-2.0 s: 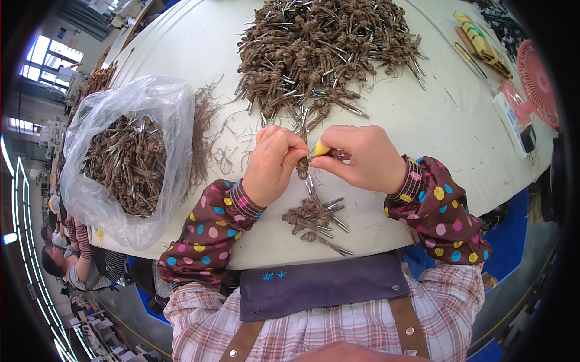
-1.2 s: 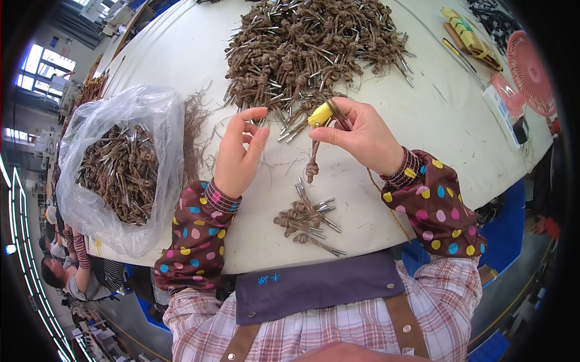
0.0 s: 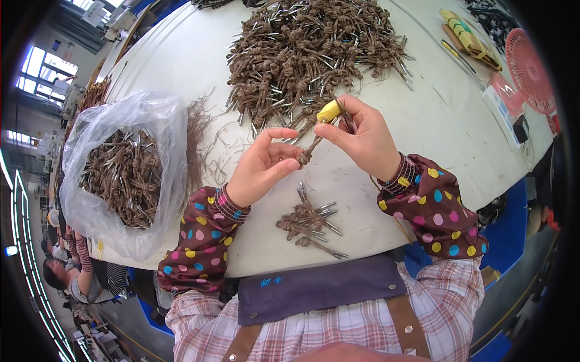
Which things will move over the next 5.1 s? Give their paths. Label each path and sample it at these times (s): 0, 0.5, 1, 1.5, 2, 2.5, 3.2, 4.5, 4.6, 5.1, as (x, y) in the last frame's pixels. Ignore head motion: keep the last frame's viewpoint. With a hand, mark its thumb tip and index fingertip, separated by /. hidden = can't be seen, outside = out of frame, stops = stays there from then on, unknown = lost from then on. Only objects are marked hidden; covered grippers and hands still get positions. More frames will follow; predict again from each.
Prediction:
metal thread snips: (345, 116) (338, 130) (339, 136) (344, 107) (318, 156) (333, 143) (336, 114) (342, 119) (339, 121) (336, 134)
knotted brown cord with metal tips: (309, 152) (317, 166) (311, 156) (298, 138) (297, 149) (316, 165) (297, 140) (309, 148) (308, 149) (303, 155)
left hand: (293, 158)/(293, 134) (303, 170)/(297, 159) (299, 161)/(281, 153) (281, 145)/(265, 144) (291, 152)/(279, 149) (303, 168)/(288, 157) (287, 150)/(273, 145) (253, 125)/(255, 128) (272, 142)/(272, 141) (291, 156)/(294, 149)
right hand: (317, 131)/(323, 123) (323, 142)/(318, 127) (316, 145)/(314, 129) (326, 131)/(321, 122) (321, 150)/(309, 136) (321, 152)/(316, 137) (310, 133)/(314, 125) (317, 140)/(323, 125) (317, 140)/(322, 125) (311, 148)/(314, 132)

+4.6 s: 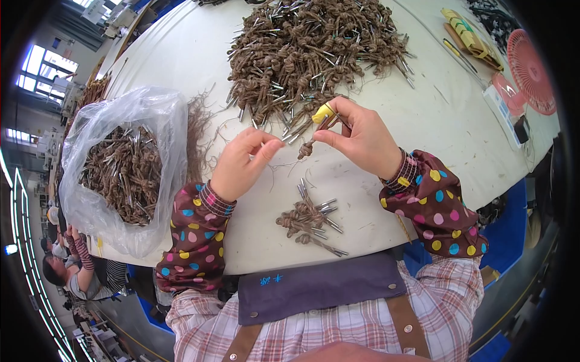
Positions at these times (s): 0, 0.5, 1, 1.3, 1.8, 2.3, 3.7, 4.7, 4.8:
metal thread snips: (341, 118) (338, 130) (335, 129) (327, 147) (321, 152) (325, 142) (319, 137) (314, 145) (314, 147)
knotted brown cord with metal tips: (309, 146) (304, 151) (301, 157) (291, 149) (293, 155) (289, 158) (293, 144) stops
left hand: (273, 138)/(273, 138) (292, 153)/(295, 146) (290, 152)/(295, 153) (282, 143)/(283, 143) (288, 150)/(287, 146) (283, 143)/(285, 144) (291, 153)/(291, 136) stops
right hand: (318, 137)/(324, 121) (313, 144)/(315, 128) (316, 137)/(312, 114) (313, 144)/(327, 135) (307, 158)/(322, 149) (310, 154)/(323, 137) (316, 147)/(327, 129) (316, 153)/(328, 145) (315, 152)/(326, 144)

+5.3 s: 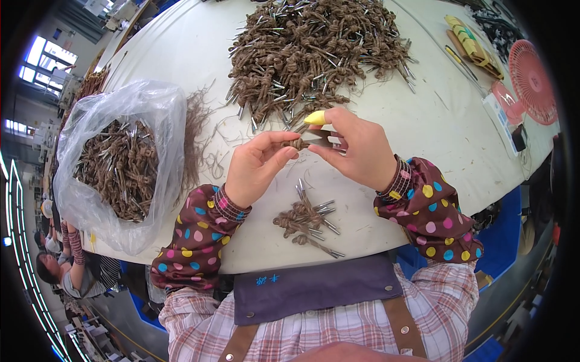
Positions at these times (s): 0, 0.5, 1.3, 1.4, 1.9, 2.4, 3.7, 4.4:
metal thread snips: (328, 139) (311, 154) (343, 116) (340, 123) (318, 182) (340, 114) (329, 134) (312, 140)
knotted brown cord with metal tips: (295, 144) (292, 148) (319, 115) (313, 121) (281, 208) stops
knotted brown cord with metal tips: hidden hidden hidden hidden hidden (294, 120) (312, 147) (304, 139)
left hand: (292, 151)/(295, 135) (296, 155)/(294, 140) (296, 163)/(297, 127) (290, 171)/(298, 141) (278, 137)/(277, 124) (294, 134)/(288, 134) (288, 144)/(287, 136) (292, 144)/(293, 138)
right hand: (316, 145)/(316, 121) (320, 149)/(311, 137) (337, 126)/(339, 104) (333, 132)/(335, 109) (305, 197)/(299, 177) (322, 124)/(324, 118) (313, 148)/(312, 146) (316, 149)/(328, 141)

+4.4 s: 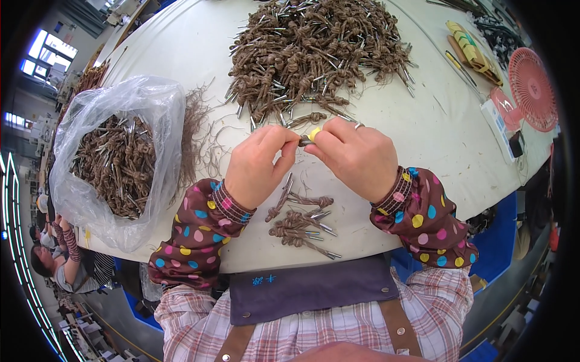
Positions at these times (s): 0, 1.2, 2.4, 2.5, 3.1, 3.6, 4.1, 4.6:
metal thread snips: (310, 141) (333, 133) (335, 131) (333, 131) (310, 144) (310, 145) (337, 129) (342, 122)
knotted brown cord with metal tips: (302, 140) (307, 131) (306, 143) (306, 143) hidden hidden (303, 135) (313, 146)
left hand: (290, 145)/(291, 139) (283, 131)/(288, 121) (283, 136)/(283, 133) (285, 137)/(284, 133) (289, 140)/(295, 140) (296, 144)/(295, 143) (283, 131)/(280, 123) (302, 154)/(302, 143)
right hand: (314, 151)/(326, 143) (316, 138)/(316, 138) (318, 138)/(335, 120) (317, 140)/(334, 123) (315, 152)/(329, 146) (318, 152)/(328, 145) (317, 144)/(328, 131) (320, 139)/(324, 137)

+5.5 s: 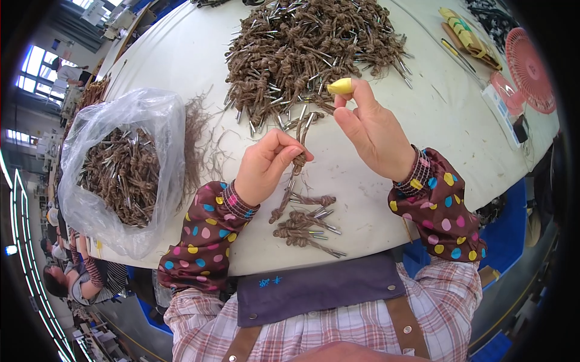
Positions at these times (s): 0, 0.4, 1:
metal thread snips: (330, 139) (326, 147) (327, 154)
right hand: (328, 121)/(338, 110) (313, 155)/(324, 146) (311, 162)/(322, 149)

